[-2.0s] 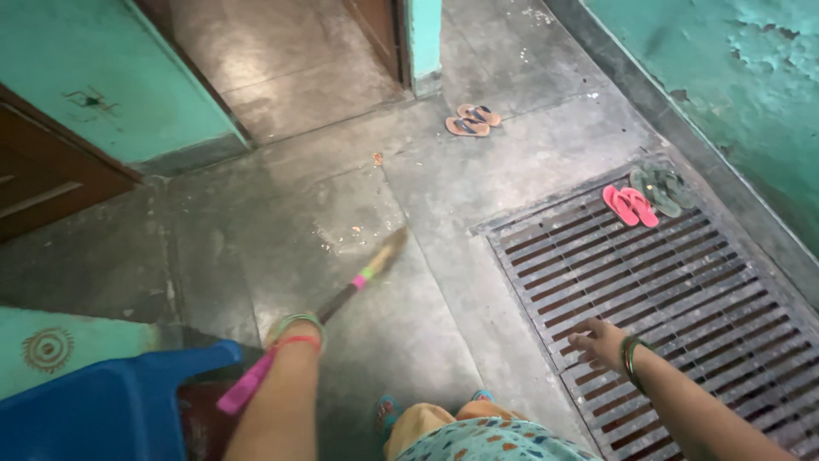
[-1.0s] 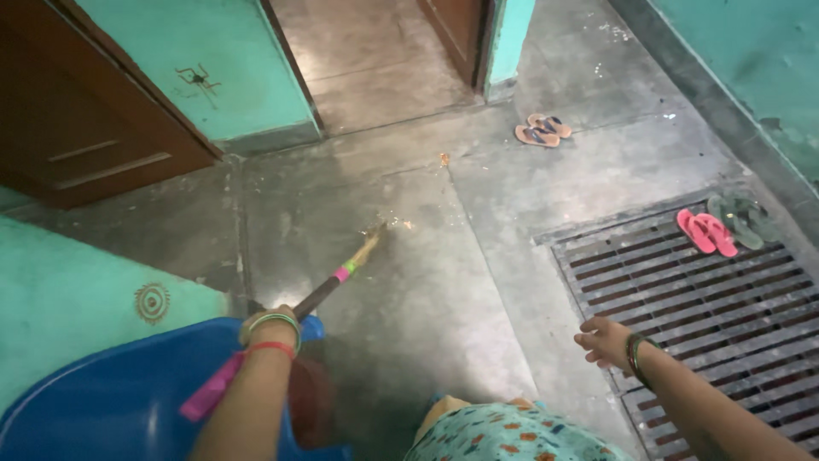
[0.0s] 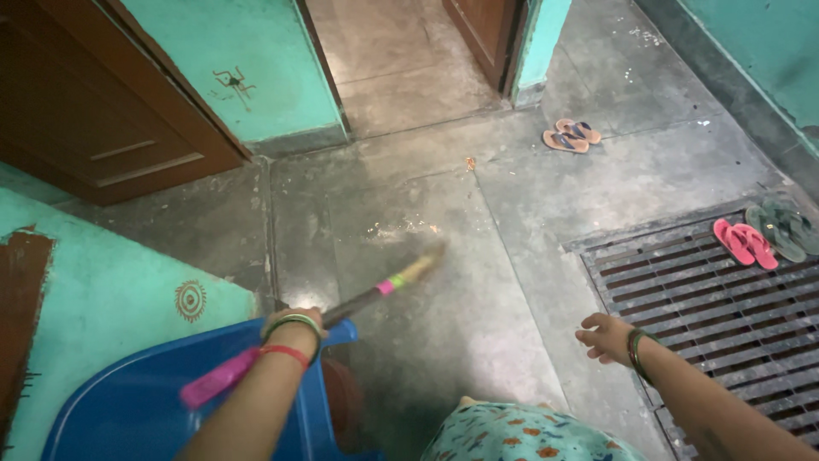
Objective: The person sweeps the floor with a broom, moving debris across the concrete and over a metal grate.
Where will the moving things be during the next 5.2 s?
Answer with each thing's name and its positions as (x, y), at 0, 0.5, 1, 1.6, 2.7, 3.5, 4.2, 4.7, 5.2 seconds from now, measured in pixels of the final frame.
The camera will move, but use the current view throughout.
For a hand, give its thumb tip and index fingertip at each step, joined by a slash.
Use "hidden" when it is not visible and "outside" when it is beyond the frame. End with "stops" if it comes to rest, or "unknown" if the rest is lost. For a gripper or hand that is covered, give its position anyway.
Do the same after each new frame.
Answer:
grass broom with pink handle: (348, 307) (346, 308) (408, 308) (391, 291) (498, 244) (517, 253) (496, 258) (492, 230) (462, 248)
left hand: (325, 336)/(312, 324) (325, 334)/(314, 320) (380, 329)/(362, 316) (383, 342)/(374, 340) (484, 277)/(466, 280) (451, 286)/(445, 288) (438, 299)/(434, 299) (423, 284)/(425, 284) (391, 259)/(395, 260)
right hand: (576, 334)/(582, 328) (581, 339)/(586, 333) (567, 336)/(572, 329) (548, 293)/(545, 286) (553, 260)/(545, 259) (573, 262)/(546, 248) (546, 268)/(530, 259) (529, 257)/(521, 240) (507, 270)/(502, 257)

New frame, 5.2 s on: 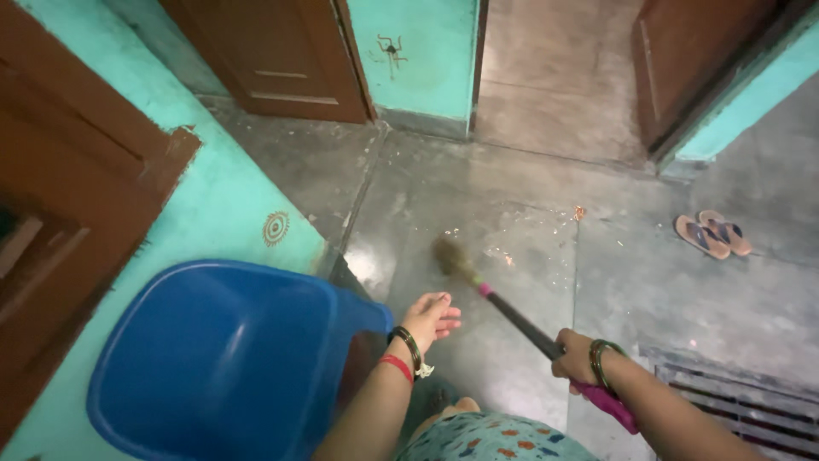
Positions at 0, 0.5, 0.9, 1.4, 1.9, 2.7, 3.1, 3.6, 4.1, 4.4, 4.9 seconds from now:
grass broom with pink handle: (520, 321) (474, 298) (495, 294) (441, 300) (480, 276) (472, 271) (459, 283) (501, 289) (536, 326) (546, 331) (571, 370)
left hand: (446, 296)/(450, 297) (431, 280)/(437, 282) (410, 281)/(416, 283) (416, 280)/(422, 282) (411, 275)/(418, 277) (411, 270)/(417, 273) (428, 267)/(434, 270) (430, 273)/(435, 277) (452, 288)/(456, 291) (471, 301)/(475, 303) (482, 321)/(484, 321)
right hand: (555, 370)/(556, 350) (507, 340)/(511, 316) (511, 335)/(517, 323) (484, 335)/(480, 313) (503, 322)/(510, 316) (487, 312)/(490, 300) (490, 325)/(490, 300) (511, 334)/(514, 320) (548, 372)/(553, 352) (561, 391)/(565, 363) (582, 422)/(587, 401)

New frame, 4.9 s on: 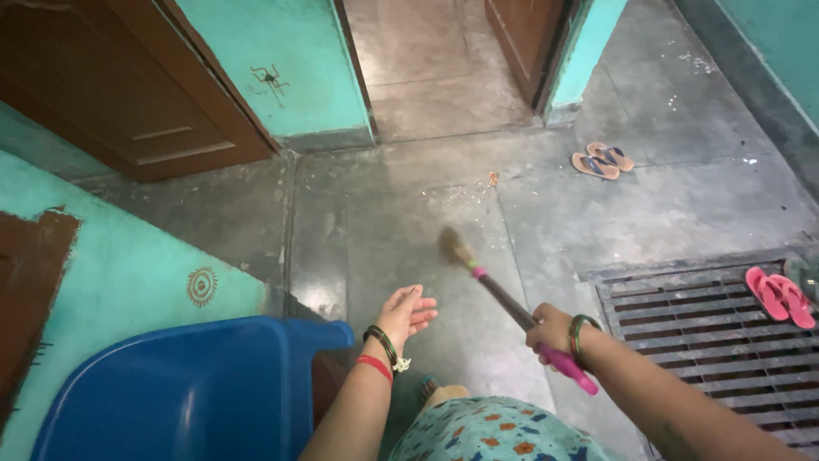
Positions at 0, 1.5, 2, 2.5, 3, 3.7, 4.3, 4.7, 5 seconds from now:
grass broom with pink handle: (507, 301) (567, 378) (553, 369) (559, 353) (476, 342) (427, 294) (449, 262) (402, 273) (448, 268)
left hand: (416, 288)/(421, 289) (483, 348)/(485, 345) (484, 351)/(486, 347) (466, 350)/(467, 347) (428, 319)/(432, 318) (376, 287)/(383, 289) (361, 279)/(369, 281) (353, 278)/(362, 279) (349, 278)/(359, 280)
right hand: (528, 340)/(530, 322) (608, 425)/(601, 397) (592, 419)/(583, 387) (571, 397)/(570, 384) (510, 372)/(501, 359) (445, 332)/(449, 313) (445, 297)/(450, 296) (423, 294)/(426, 293) (441, 297)/(448, 298)

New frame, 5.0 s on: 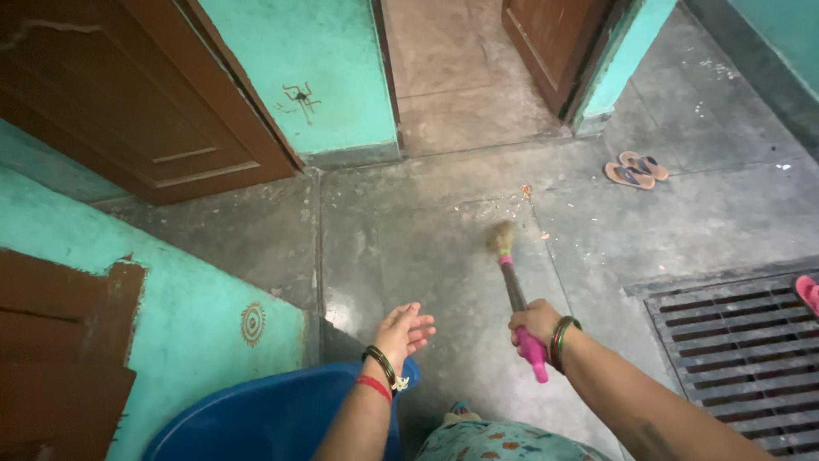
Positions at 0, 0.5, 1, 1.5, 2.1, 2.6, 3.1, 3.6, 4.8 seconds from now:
grass broom with pink handle: (516, 292) (454, 297) (474, 269) (441, 271) (395, 236) (393, 230) (339, 222) (348, 232) (381, 201)
left hand: (414, 305)/(420, 306) (412, 299)/(418, 301) (401, 300)/(406, 302) (382, 292)/(387, 294) (360, 286)/(365, 286) (336, 268)/(341, 268) (321, 274)/(328, 275) (327, 266)/(335, 267) (351, 233)/(359, 236)
right hand: (511, 323)/(516, 323) (479, 324)/(479, 315) (479, 305)/(484, 304) (464, 286)/(467, 291) (417, 258)/(419, 259) (391, 256)/(393, 258) (363, 239)/(364, 236) (369, 257)/(365, 248) (383, 226)/(386, 226)

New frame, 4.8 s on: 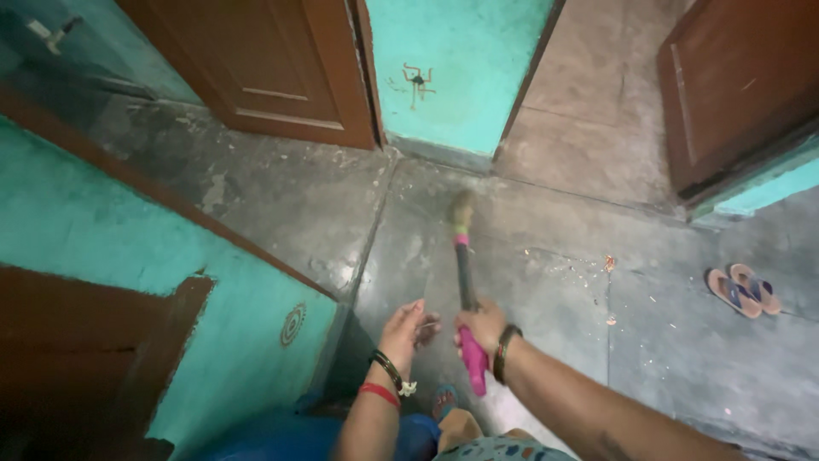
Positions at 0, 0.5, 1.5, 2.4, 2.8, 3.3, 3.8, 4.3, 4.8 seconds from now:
grass broom with pink handle: (466, 284) (465, 227) (534, 304) (617, 381) (590, 398) (654, 431) outside (653, 456) (645, 418)
left hand: (418, 305)/(424, 304) (390, 319)/(398, 316) (443, 308)/(449, 308) (506, 338)/(508, 338) (529, 350)/(531, 348) (540, 373)/(543, 371) (551, 388)/(552, 383) (572, 397)/(573, 392) (555, 356)/(556, 352)
right hand: (458, 317)/(460, 315) (463, 246)/(465, 252) (517, 341)/(528, 334) (605, 435)/(617, 409) (612, 460)/(614, 425) outside/(662, 460) outside outside outside/(650, 446)

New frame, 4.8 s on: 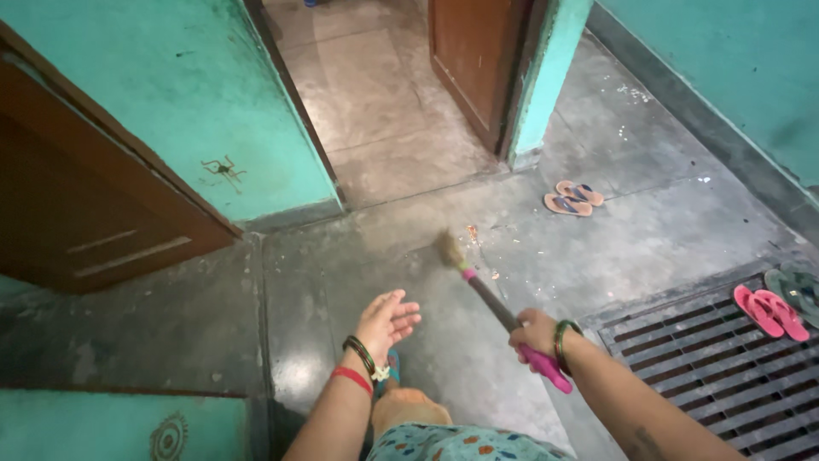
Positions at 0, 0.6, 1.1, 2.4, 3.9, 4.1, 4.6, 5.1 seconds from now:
grass broom with pink handle: (495, 306) (380, 232) (429, 235) (423, 257) (502, 298) (498, 300) (513, 329) (495, 341)
left hand: (396, 294)/(403, 294) (319, 217)/(330, 222) (347, 204)/(356, 211) (353, 211)/(364, 217) (383, 216)/(392, 223) (393, 221)/(402, 227) (399, 236)/(408, 242) (420, 254)/(428, 259)
right hand: (512, 341)/(514, 325) (395, 261)/(402, 245) (425, 262)/(435, 263) (461, 296)/(461, 286) (508, 348)/(527, 346) (508, 349)/(527, 345) (527, 380)/(546, 376) (517, 402)/(535, 394)

